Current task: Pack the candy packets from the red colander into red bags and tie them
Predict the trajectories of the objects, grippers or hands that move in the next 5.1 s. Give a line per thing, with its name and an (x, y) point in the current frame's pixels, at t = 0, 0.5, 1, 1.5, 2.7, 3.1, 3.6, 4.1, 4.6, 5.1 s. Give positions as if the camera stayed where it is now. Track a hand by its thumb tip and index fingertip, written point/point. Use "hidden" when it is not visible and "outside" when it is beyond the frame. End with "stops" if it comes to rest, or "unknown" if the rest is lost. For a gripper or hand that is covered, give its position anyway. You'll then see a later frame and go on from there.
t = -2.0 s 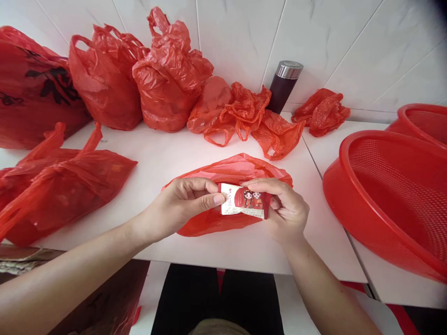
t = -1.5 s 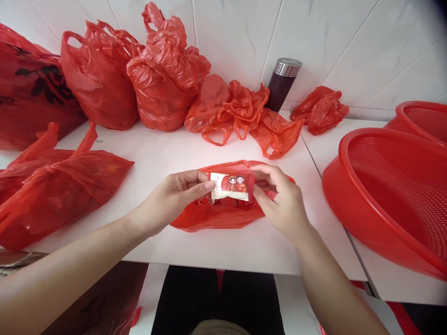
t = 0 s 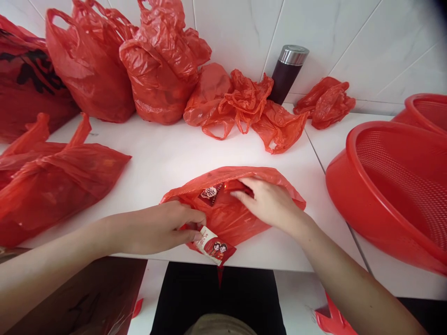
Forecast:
red and white candy packet with cartoon couple: (214, 246) (218, 245) (223, 218) (224, 211) (261, 138) (262, 143) (265, 145) (269, 146) (269, 150) (269, 150)
open red plastic bag with a few candies: (230, 207) (235, 208) (243, 203) (237, 200) stops
left hand: (200, 233)/(191, 244) (204, 235)/(198, 244) (214, 212)/(205, 222) (214, 208)/(202, 216) (244, 142)/(244, 146) (241, 145)/(242, 149) (241, 149)/(239, 153) (243, 151)/(241, 156) stops
right hand: (237, 190)/(238, 186) (261, 186)/(252, 192) (264, 190)/(257, 189) (267, 169)/(252, 182) (281, 127)/(270, 125) (287, 128)/(280, 126) (294, 126)/(291, 124) (303, 125)/(298, 129) (307, 130)/(302, 131) (307, 133)/(299, 134)

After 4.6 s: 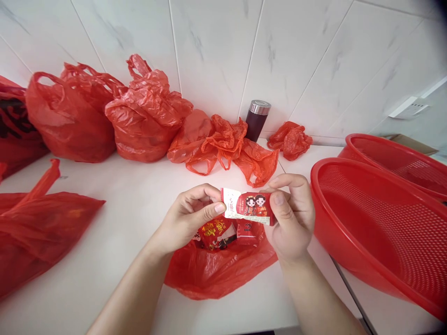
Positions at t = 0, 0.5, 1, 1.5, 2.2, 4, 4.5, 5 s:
left hand: (225, 207)/(224, 209) (225, 207)/(224, 209) (224, 207)/(224, 208) (224, 206)/(224, 208) (224, 207)/(223, 209) (215, 186)/(216, 183) (214, 188)/(217, 184) (187, 215)/(195, 192)

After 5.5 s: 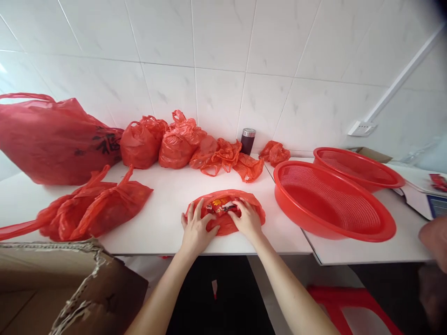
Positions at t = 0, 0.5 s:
open red plastic bag with a few candies: (223, 211) (234, 199)
left hand: (216, 225)/(215, 220) (187, 180)/(192, 174)

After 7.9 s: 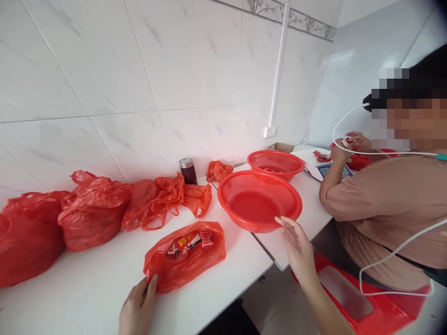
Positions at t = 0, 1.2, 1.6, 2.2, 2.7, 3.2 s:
right hand: (282, 228)/(282, 219) (296, 232)/(298, 229) (271, 237)/(269, 235) (271, 238)/(269, 236) (219, 224)/(217, 223) (191, 217)/(190, 211)

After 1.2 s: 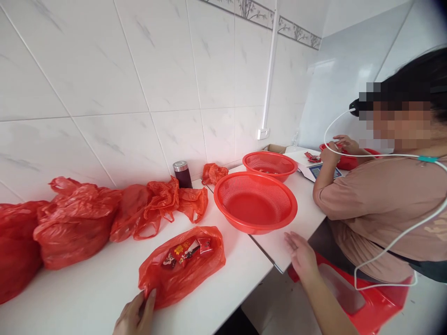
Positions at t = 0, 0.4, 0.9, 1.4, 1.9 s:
right hand: (293, 233)/(296, 231) (270, 240)/(268, 238) (270, 241)/(268, 238) (218, 230)/(216, 229) (187, 223)/(186, 217)

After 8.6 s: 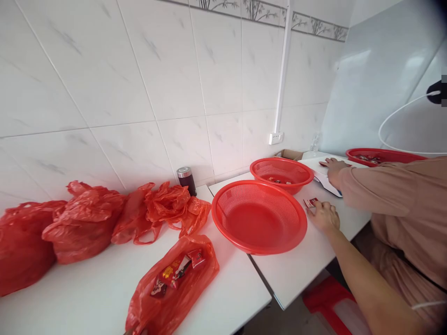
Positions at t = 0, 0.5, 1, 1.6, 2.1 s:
red and white candy packet with cartoon couple: (312, 203) (312, 214) (274, 297) (239, 225) hidden
open red plastic bag with a few candies: hidden (177, 288) (170, 292) (137, 322) (94, 329)
right hand: (308, 209)/(314, 203) (307, 214)/(310, 207) (262, 295)/(254, 287) (200, 275)/(196, 266) (172, 236)/(158, 235)

